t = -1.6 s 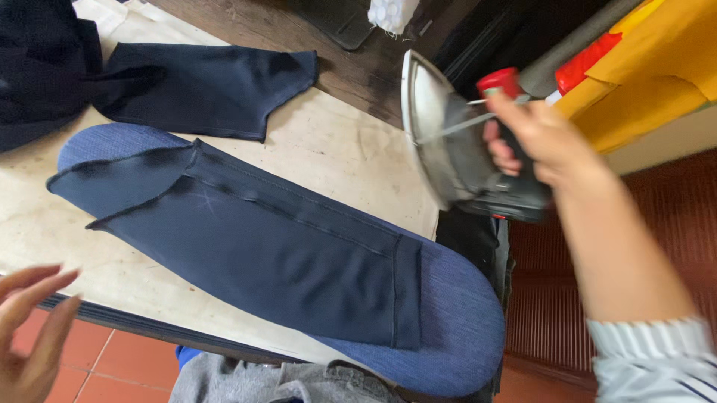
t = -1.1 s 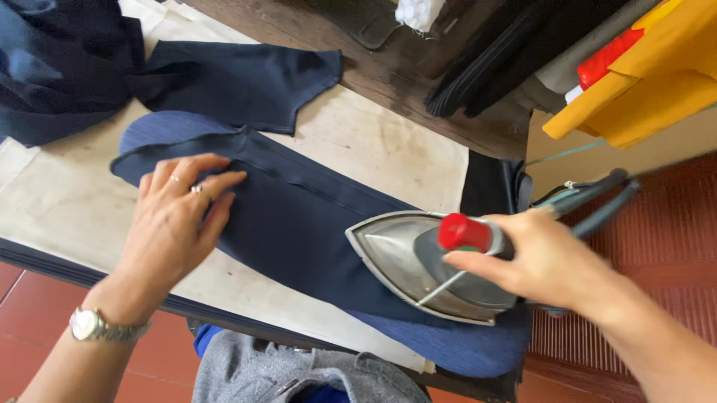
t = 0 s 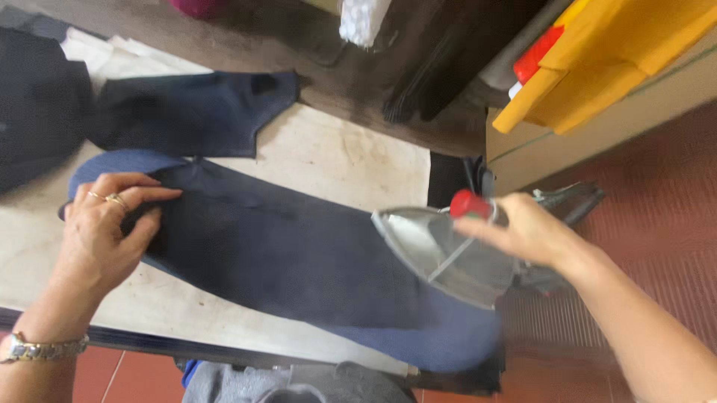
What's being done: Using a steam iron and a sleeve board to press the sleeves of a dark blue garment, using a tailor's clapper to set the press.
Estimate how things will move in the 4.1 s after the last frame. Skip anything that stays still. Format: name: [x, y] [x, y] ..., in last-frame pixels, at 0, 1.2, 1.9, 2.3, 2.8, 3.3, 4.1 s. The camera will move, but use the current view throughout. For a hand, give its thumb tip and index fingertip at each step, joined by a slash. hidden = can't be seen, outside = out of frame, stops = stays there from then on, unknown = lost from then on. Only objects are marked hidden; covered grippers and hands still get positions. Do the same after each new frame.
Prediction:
steam iron with red knob: [465, 252] [389, 161] stops
dark blue sleeve: [269, 246] [257, 251] [264, 253] [265, 244] [205, 201] [215, 240] [224, 251]
left hand: [156, 214]/[174, 195] [171, 190]/[164, 181] [166, 189]/[152, 180] [183, 195]/[169, 190] [83, 239]/[75, 181] [98, 318]/[102, 312] [105, 253]/[54, 230]
right hand: [455, 225]/[477, 241] [408, 241]/[406, 252] [415, 245]/[424, 242] [417, 232]/[424, 218] [379, 246]/[370, 241] [357, 282]/[353, 288] [431, 164]/[432, 143]

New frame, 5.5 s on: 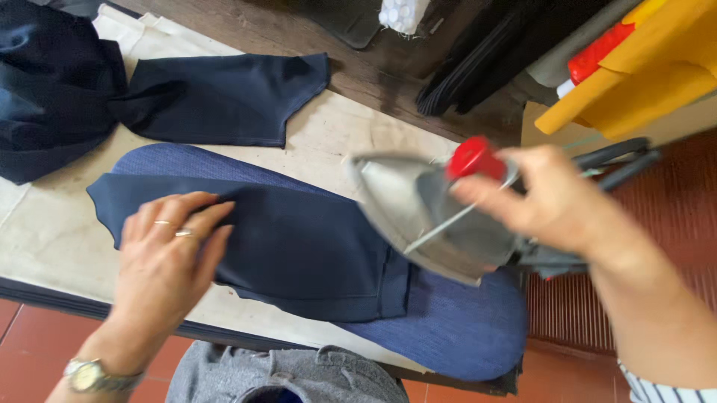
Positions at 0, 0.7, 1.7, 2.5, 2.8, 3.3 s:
steam iron with red knob: [454, 218] [423, 281] [398, 153] stops
dark blue sleeve: [269, 244] [269, 244] [272, 251] [239, 243] [234, 245] [217, 207]
left hand: [226, 227]/[231, 203] [193, 216]/[215, 186] [121, 253]/[127, 245] [102, 233]/[106, 230] [84, 223]/[83, 225] unknown
right hand: [457, 190]/[462, 193] [413, 290]/[461, 292] [385, 117]/[414, 144] [412, 261]/[417, 274] [412, 259]/[419, 267] [442, 277]/[459, 266]

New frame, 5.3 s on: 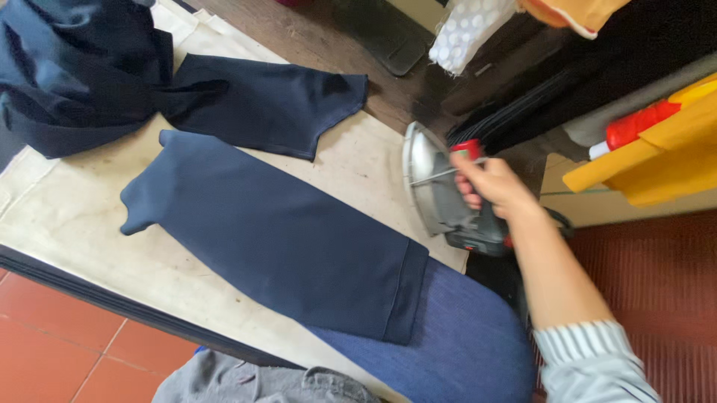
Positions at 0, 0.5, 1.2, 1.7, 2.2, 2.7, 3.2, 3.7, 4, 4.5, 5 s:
steam iron with red knob: [456, 196] [486, 301] [467, 314] [463, 185] [437, 178] stops
dark blue sleeve: [280, 237] [280, 237] [280, 237] [280, 237] [218, 203] outside outside outside stops
dark blue sleeve: [263, 104] [263, 104] [263, 104] [263, 104] [263, 104] [263, 104] [286, 109] [245, 46] [335, 91] [377, 229] [328, 250]
right hand: [454, 154]/[460, 181] [495, 285]/[502, 288] [458, 318]/[476, 317] [455, 146]/[479, 182] [431, 136]/[442, 142] [221, 107]/[235, 119] [191, 116]/[195, 86] outside outside/[369, 1] [560, 256]/[569, 265] [491, 297]/[479, 299]

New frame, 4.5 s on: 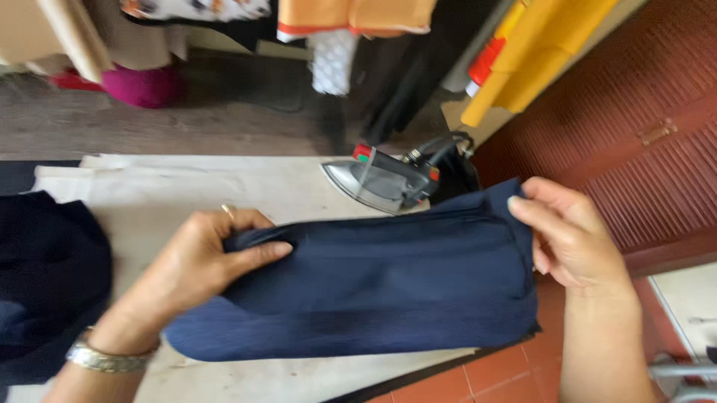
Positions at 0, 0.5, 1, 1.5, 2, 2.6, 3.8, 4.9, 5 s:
dark blue sleeve: [375, 255] [345, 291] [400, 294] [442, 319] [346, 290] [335, 286] [357, 273] [322, 285] [322, 285]
left hand: [289, 248]/[279, 255] [245, 302]/[237, 280] [345, 281]/[337, 291] [428, 247]/[423, 235] [239, 291]/[218, 297] [240, 292]/[213, 302] [248, 283]/[237, 281] [217, 290]/[199, 294] [217, 290]/[199, 293]
right hand: [507, 206]/[515, 208] [479, 250]/[472, 255] [387, 349]/[399, 356] [537, 338]/[517, 333] [500, 261]/[482, 258] [459, 261]/[448, 257] [462, 251]/[451, 251] [466, 262]/[458, 258] [466, 258]/[459, 258]

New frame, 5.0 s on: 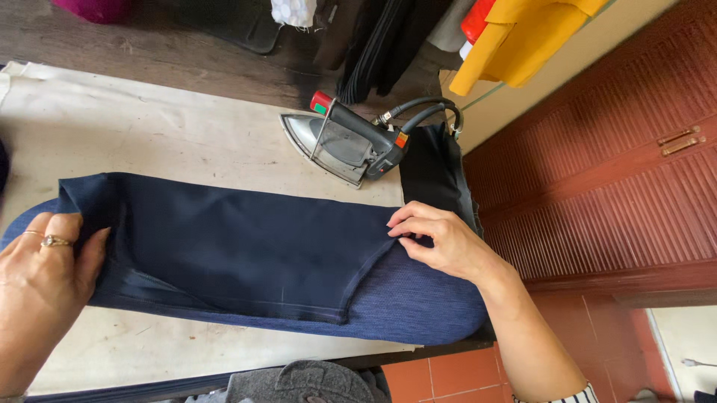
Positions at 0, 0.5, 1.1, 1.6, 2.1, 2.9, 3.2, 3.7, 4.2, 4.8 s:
dark blue sleeve: [230, 246] [242, 241] [267, 307] [276, 272] stops
left hand: [104, 233]/[79, 232] [74, 221]/[56, 221] outside [113, 240]/[107, 205] [104, 249]/[112, 210] [113, 254]/[120, 200] [133, 259]/[113, 205] [285, 297]/[277, 239] [289, 266]/[307, 255] [330, 307]/[327, 254]
right hand: [400, 241]/[392, 240] [423, 212]/[417, 214] [526, 211]/[532, 204] [428, 217]/[422, 212] [409, 237]/[392, 221] [403, 204]/[395, 199] [406, 234]/[397, 226] [392, 250]/[399, 257] [341, 124]/[352, 127] [325, 121]/[337, 140]

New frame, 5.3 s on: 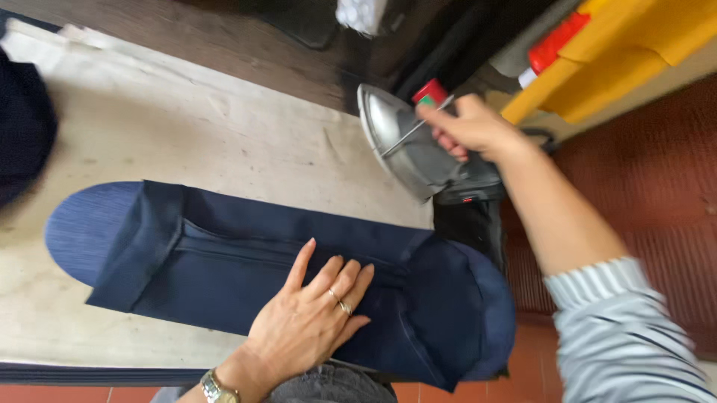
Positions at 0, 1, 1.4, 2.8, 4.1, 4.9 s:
steam iron with red knob: [426, 148] [434, 340] [371, 321] [131, 270] [495, 327] [368, 149]
wooden tailor's clapper: hidden hidden hidden outside [152, 236] [243, 200]
left hand: [371, 321]/[375, 269] [168, 237]/[132, 236] [170, 237]/[141, 240] outside [184, 278]/[214, 212] [238, 229]/[262, 184]
right hand: [417, 111]/[440, 137] [437, 327]/[483, 348] [368, 315]/[410, 331] [91, 271]/[181, 271] [502, 297]/[540, 331] [344, 119]/[380, 140]

